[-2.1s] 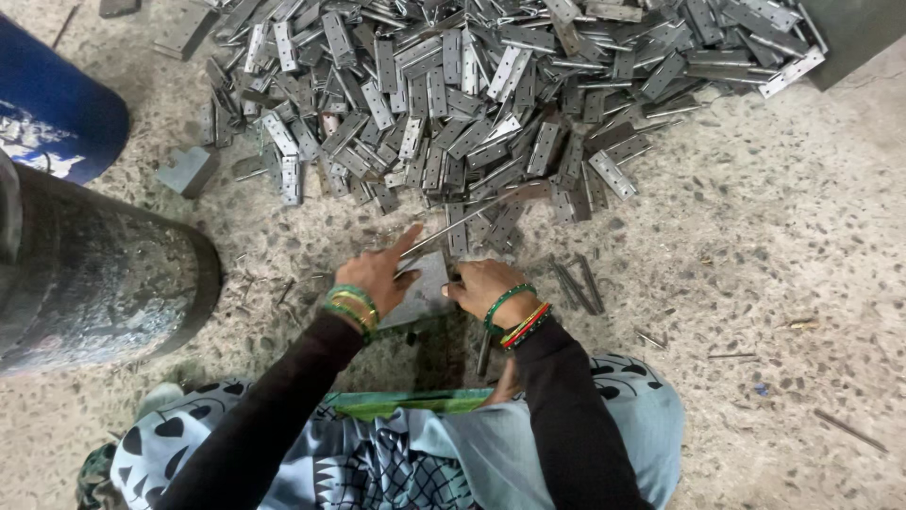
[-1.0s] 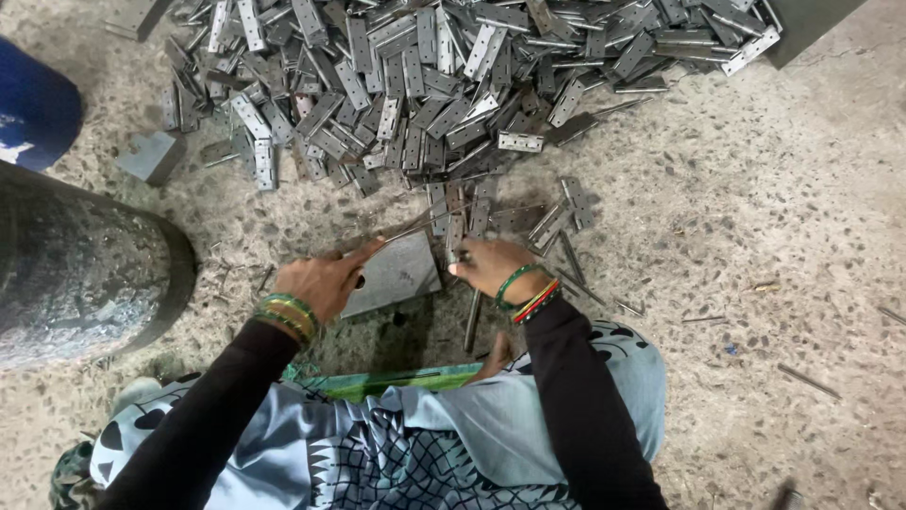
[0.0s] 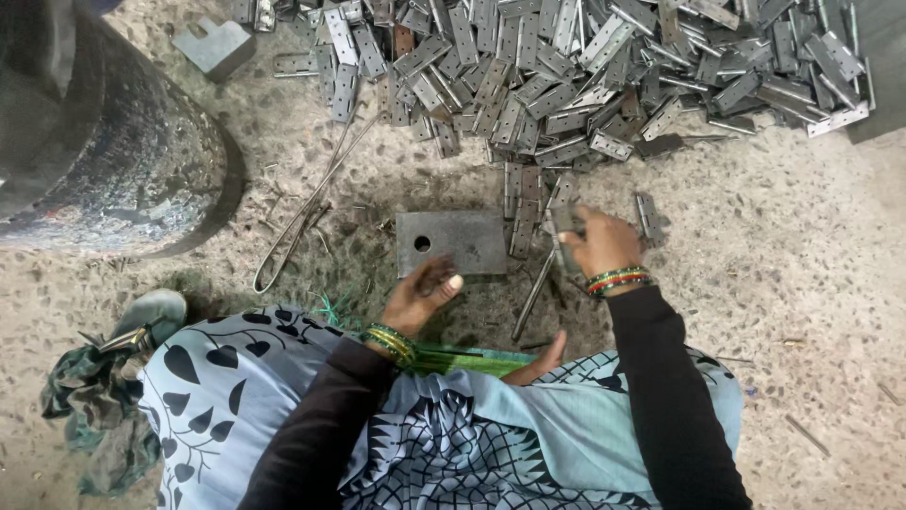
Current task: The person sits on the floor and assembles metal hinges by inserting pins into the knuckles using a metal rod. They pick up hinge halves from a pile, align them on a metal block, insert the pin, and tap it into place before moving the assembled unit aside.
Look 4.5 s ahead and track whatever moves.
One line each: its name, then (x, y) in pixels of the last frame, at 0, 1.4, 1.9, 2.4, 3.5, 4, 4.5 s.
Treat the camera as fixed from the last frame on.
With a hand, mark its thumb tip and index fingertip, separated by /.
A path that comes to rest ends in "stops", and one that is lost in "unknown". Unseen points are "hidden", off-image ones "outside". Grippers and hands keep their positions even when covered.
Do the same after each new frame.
stack of metal hinges: (565, 234) (427, 260) (462, 242) (442, 236) (437, 262) (441, 261) (446, 262)
left hand: (459, 282)/(454, 249) (426, 240)/(434, 243) (452, 220)/(450, 231) (451, 234)/(452, 246) (447, 247)/(451, 250) (454, 249)/(428, 268) (457, 244)/(438, 257)
right hand: (562, 238)/(575, 218) (524, 222)/(543, 217) (446, 192)/(464, 197) (421, 215)/(431, 227) (557, 199)/(592, 191) (538, 203)/(537, 161) (504, 238)/(515, 219)

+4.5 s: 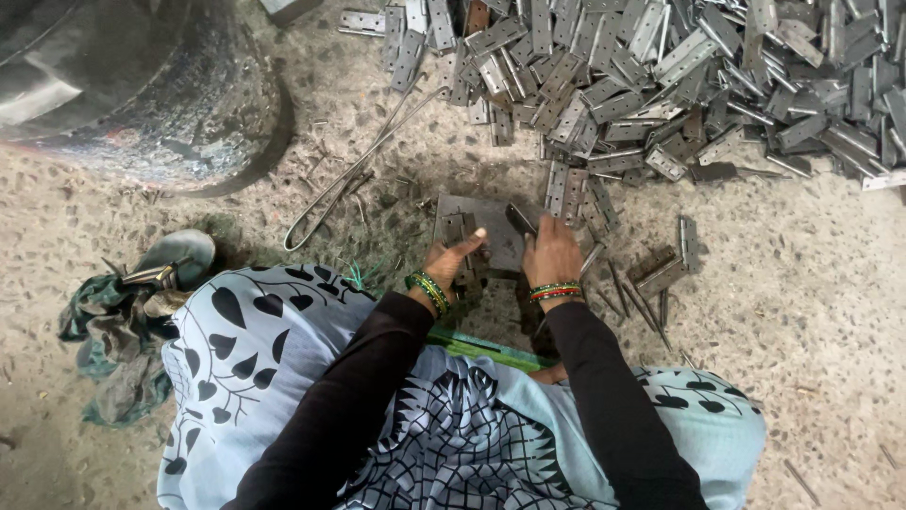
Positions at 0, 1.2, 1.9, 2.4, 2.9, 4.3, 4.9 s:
stack of metal hinges: (462, 248) (454, 241) (450, 232) (444, 239) (448, 240) (462, 246) (468, 238)
left hand: (481, 233)/(452, 241) (472, 230)/(471, 228) (467, 226)/(464, 230) (470, 227)/(465, 226) (476, 229)/(473, 228) (473, 223)/(479, 228) (478, 223)/(482, 221)
right hand: (525, 237)/(541, 219) (553, 210)/(545, 212) (475, 269)/(484, 255) (547, 190)/(567, 184) (556, 220)/(543, 223) (570, 202)/(598, 192) (651, 263)/(697, 274)

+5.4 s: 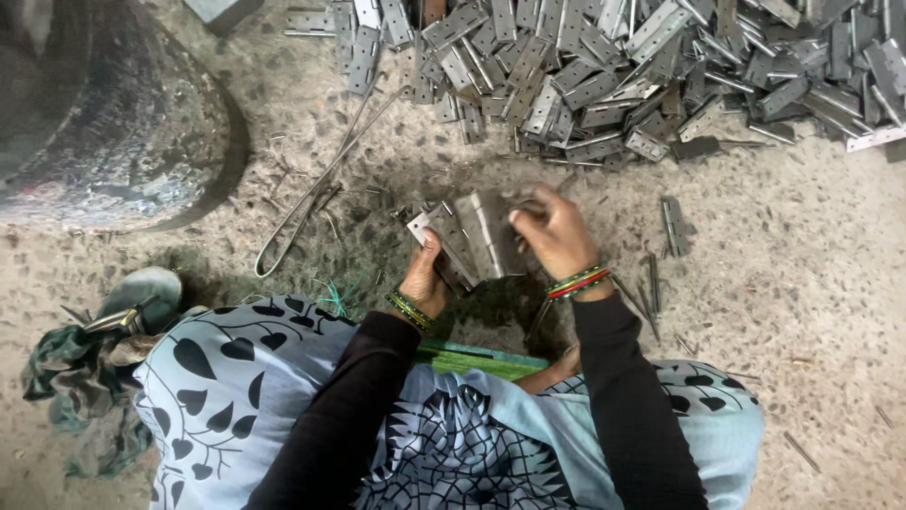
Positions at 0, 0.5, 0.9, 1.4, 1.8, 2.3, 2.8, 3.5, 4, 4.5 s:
thick metal rod: (542, 312) (542, 312) (542, 312) (542, 312) (542, 312) (542, 312) (542, 312) (577, 251) (552, 256) (500, 247)
stack of metal hinges: (442, 246) (461, 252) (449, 247) (435, 245) (437, 251) (444, 250) (432, 236) (474, 224) (480, 223) (484, 219)
grey steel hinge: (674, 227) (692, 224) (652, 205) (500, 231) (510, 240) (476, 230) hidden hidden hidden hidden
left hand: (429, 233)/(451, 226) (469, 237)/(471, 230) (455, 229)/(461, 222) (441, 226)/(442, 222) (446, 229)/(443, 225) (455, 237)/(454, 231) (446, 235)/(447, 227) (493, 249)/(484, 204) (498, 246)/(488, 203) (502, 244)/(490, 201)
right hand: (519, 221)/(519, 206) (682, 231)/(710, 221) (654, 203)/(673, 195) (501, 256)/(506, 222) (522, 236)/(533, 233) (492, 234)/(498, 234) (463, 265)/(462, 244) (525, 256)/(541, 228) (558, 247)/(562, 246) (531, 261)/(534, 274)

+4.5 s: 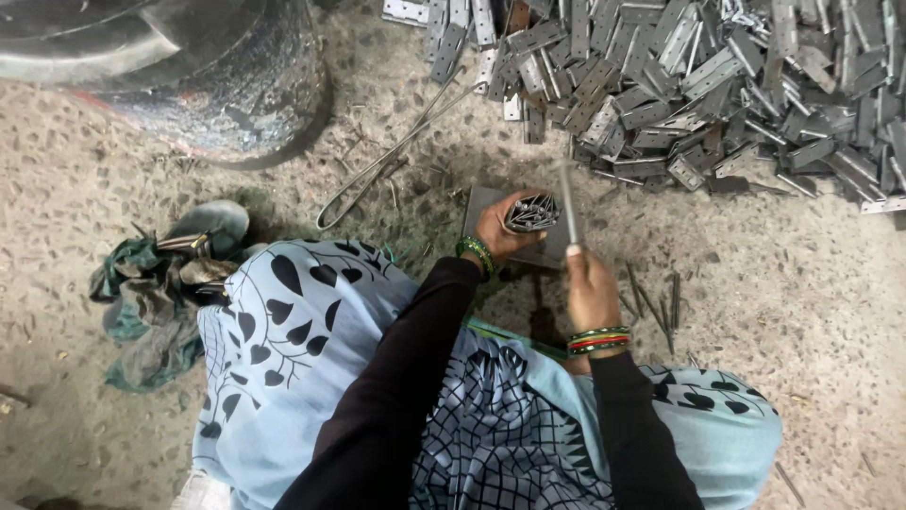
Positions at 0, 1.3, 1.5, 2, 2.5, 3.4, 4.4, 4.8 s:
thick metal rod: (571, 220) (601, 283) (591, 302) (596, 298) (582, 275) stops
stack of metal hinges: (529, 214) (471, 194) (228, 40) hidden hidden hidden hidden hidden
stack of metal hinges: hidden hidden hidden hidden (701, 149) (534, 231) (471, 229) (470, 236)
left hand: (543, 238)/(536, 198) (466, 192)/(464, 174) (250, 90)/(232, 34) (348, 37)/outside (508, 244)/(514, 226) (502, 222)/(493, 223) (477, 197)/(498, 210) (471, 198)/(488, 223)
right hand: (577, 249)/(572, 266) (569, 275)/(577, 287) (552, 290)/(564, 300) (567, 276)/(584, 287) (657, 190)/(685, 165) (538, 236)/(541, 264) (620, 200)/(627, 191) (606, 227)/(616, 221)

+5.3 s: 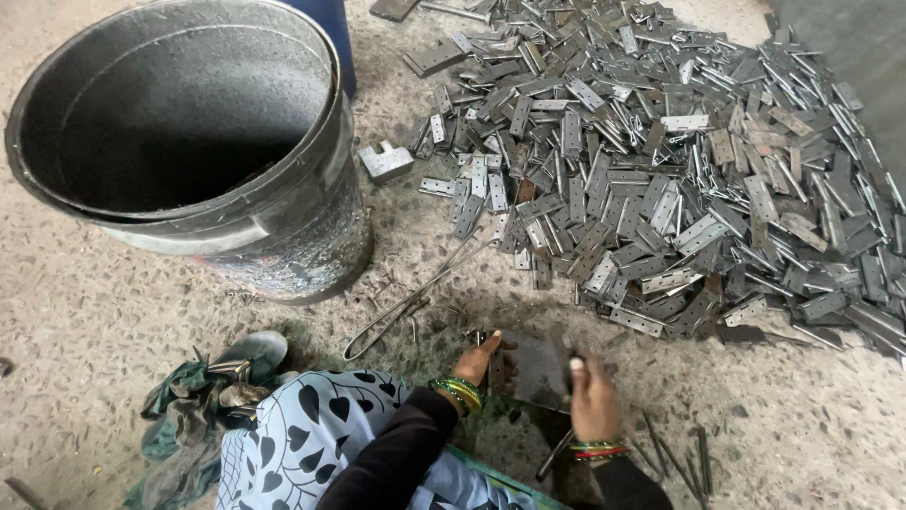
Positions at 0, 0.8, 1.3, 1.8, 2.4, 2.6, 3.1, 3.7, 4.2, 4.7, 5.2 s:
stack of metal hinges: (493, 363) (485, 356) (485, 349) (483, 354) (484, 349) (477, 345) (479, 349) (486, 350) (486, 349) (491, 343) (480, 339)
grey steel hinge: hidden hidden hidden (624, 257) (599, 300) (542, 344) (548, 361) (546, 366) (519, 351) (523, 348) hidden
left hand: (496, 333)/(500, 355) (506, 345)/(498, 356) (502, 339)/(496, 349) (501, 339)/(482, 349) (504, 338)/(500, 343) (498, 339)/(499, 347) (502, 341)/(501, 348) (506, 341)/(508, 350) (515, 351)/(500, 356) (512, 338)/(501, 337) (503, 337)/(497, 339)
right hand: (581, 363)/(583, 356) (547, 367)/(550, 370) (505, 366)/(507, 358) (623, 282)/(617, 252) (598, 318)/(601, 294) (550, 357)/(551, 324) (556, 363)/(563, 355) (561, 354)/(553, 359) (523, 370)/(533, 375) (541, 348)/(534, 351) (592, 284)/(591, 259)

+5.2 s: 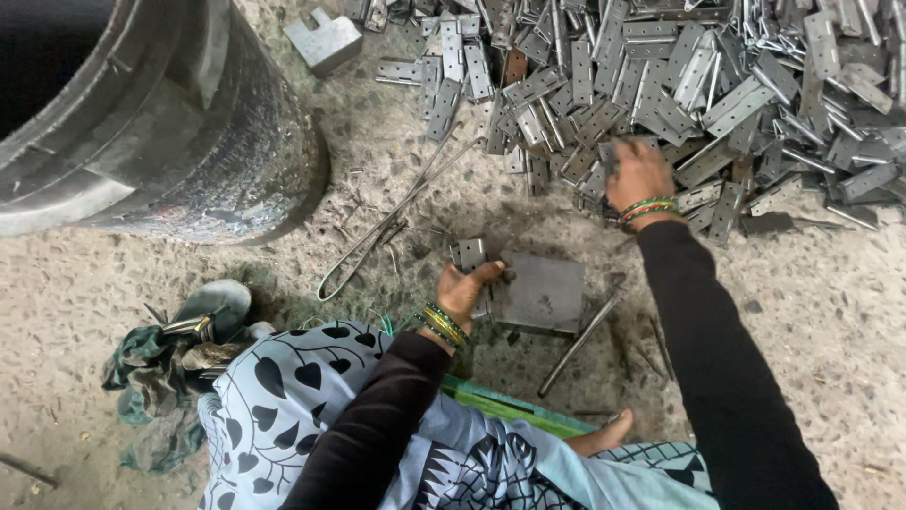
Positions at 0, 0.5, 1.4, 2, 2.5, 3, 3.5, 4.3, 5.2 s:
shiny steel hinge: hidden (590, 257) (590, 257) (590, 257) (590, 257) (588, 257) (639, 216) (526, 275) hidden
grey steel hinge: (610, 160) (606, 199) (548, 275) (522, 285) (516, 263) hidden hidden hidden hidden
left hand: (499, 269)/(493, 268) (495, 267)/(490, 268) (507, 278)/(488, 290) (512, 277)/(499, 264) (500, 268)/(504, 269) (489, 263)/(496, 253) (487, 254)/(492, 251) (505, 270)/(488, 283) (494, 265)/(491, 259)
right hand: (609, 182)/(608, 148) (607, 213)/(615, 199) (541, 300)/(573, 274) (541, 299)/(535, 290) (525, 299)/(522, 275) (600, 267)/(612, 243) (631, 263)/(632, 239) (548, 288)/(553, 284) (609, 238)/(616, 242)

